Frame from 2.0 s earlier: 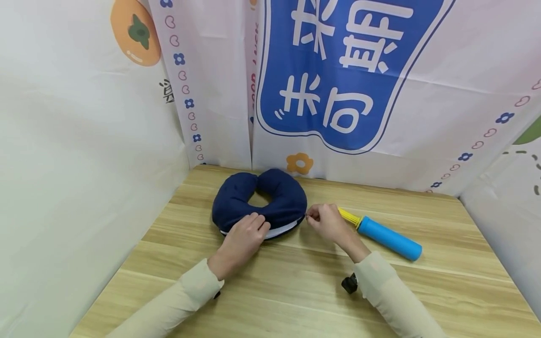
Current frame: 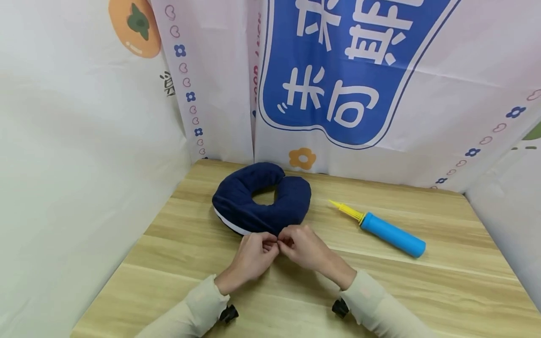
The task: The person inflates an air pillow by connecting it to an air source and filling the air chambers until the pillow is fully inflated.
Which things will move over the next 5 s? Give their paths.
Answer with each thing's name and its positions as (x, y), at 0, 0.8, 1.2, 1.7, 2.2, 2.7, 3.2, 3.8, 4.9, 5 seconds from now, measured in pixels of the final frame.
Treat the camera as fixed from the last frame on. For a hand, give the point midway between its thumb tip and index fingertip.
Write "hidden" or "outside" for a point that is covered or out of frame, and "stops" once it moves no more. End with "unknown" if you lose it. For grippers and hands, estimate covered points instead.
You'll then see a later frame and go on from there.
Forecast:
navy blue U-shaped neck pillow: (262, 202) (263, 201) (261, 197) (261, 196) (263, 196) (264, 197) (267, 196) (268, 196) (273, 195) (273, 195)
left hand: (272, 243) (270, 239) (267, 228) (261, 226) (254, 224) (259, 228) (255, 228) (241, 221) (255, 227) (253, 227)
right hand: (271, 242) (275, 236) (271, 227) (267, 221) (276, 218) (271, 221) (278, 220) (285, 218) (264, 219) (264, 219)

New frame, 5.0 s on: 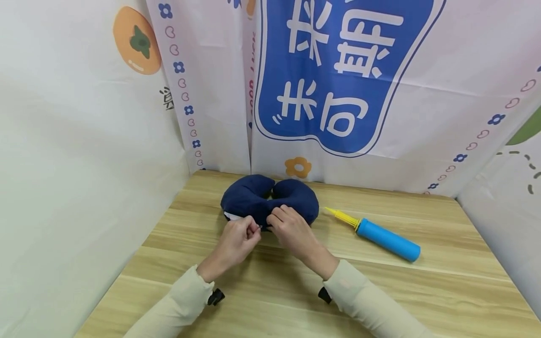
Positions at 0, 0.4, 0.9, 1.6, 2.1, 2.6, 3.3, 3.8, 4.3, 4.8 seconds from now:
left hand: (251, 233) (242, 231) (247, 234) (239, 230) (244, 233) (245, 233) (241, 226) (241, 229) (242, 234) (237, 233)
right hand: (261, 225) (259, 224) (259, 225) (260, 225) (256, 226) (254, 227) (249, 223) (250, 221) (253, 222) (255, 222)

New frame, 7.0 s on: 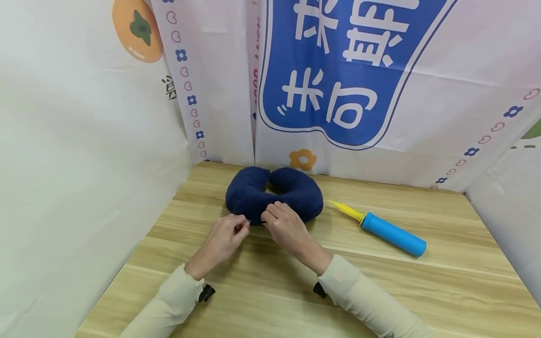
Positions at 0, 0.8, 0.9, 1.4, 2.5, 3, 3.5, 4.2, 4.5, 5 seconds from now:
navy blue U-shaped neck pillow: (274, 196) (274, 196) (274, 196) (274, 196) (276, 201) (274, 208) (276, 209) (276, 208) (272, 211) (267, 222)
left hand: (239, 228) (243, 224) (243, 224) (241, 223) (227, 226) (220, 217) (222, 191) (227, 196) (222, 210) (216, 233)
right hand: (256, 219) (255, 219) (256, 219) (253, 218) (254, 229) (299, 215) (317, 212) (313, 208) (312, 199) (306, 198)

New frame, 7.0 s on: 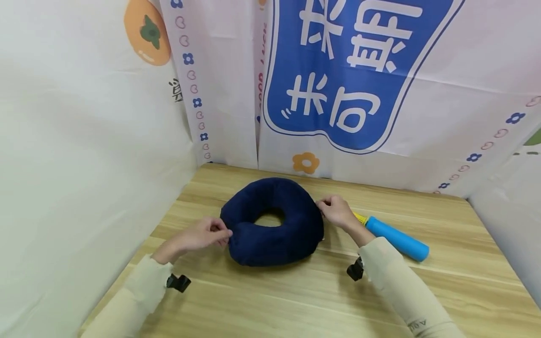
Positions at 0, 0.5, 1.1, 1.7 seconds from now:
left hand: (223, 233) (215, 195) (225, 198) unknown
right hand: (309, 205) (317, 227) (300, 251) unknown

